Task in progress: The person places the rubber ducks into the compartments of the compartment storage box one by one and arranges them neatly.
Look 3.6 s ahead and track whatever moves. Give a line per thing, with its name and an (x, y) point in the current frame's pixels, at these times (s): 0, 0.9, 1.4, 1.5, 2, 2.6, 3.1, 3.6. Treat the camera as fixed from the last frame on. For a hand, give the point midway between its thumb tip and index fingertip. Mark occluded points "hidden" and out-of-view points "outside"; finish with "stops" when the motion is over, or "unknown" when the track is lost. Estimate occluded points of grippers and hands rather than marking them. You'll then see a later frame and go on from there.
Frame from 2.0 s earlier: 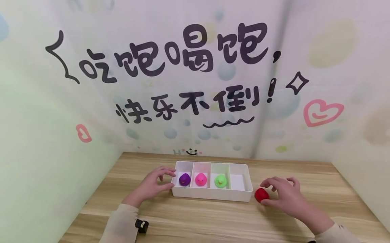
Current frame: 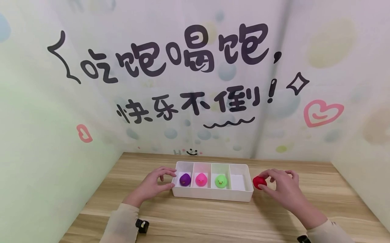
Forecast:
red rubber duck: (260, 182) (253, 174) (245, 174) (244, 174) (240, 175) (238, 178) stops
right hand: (259, 183) (252, 174) (245, 173) (244, 173) (239, 175) (237, 178) stops

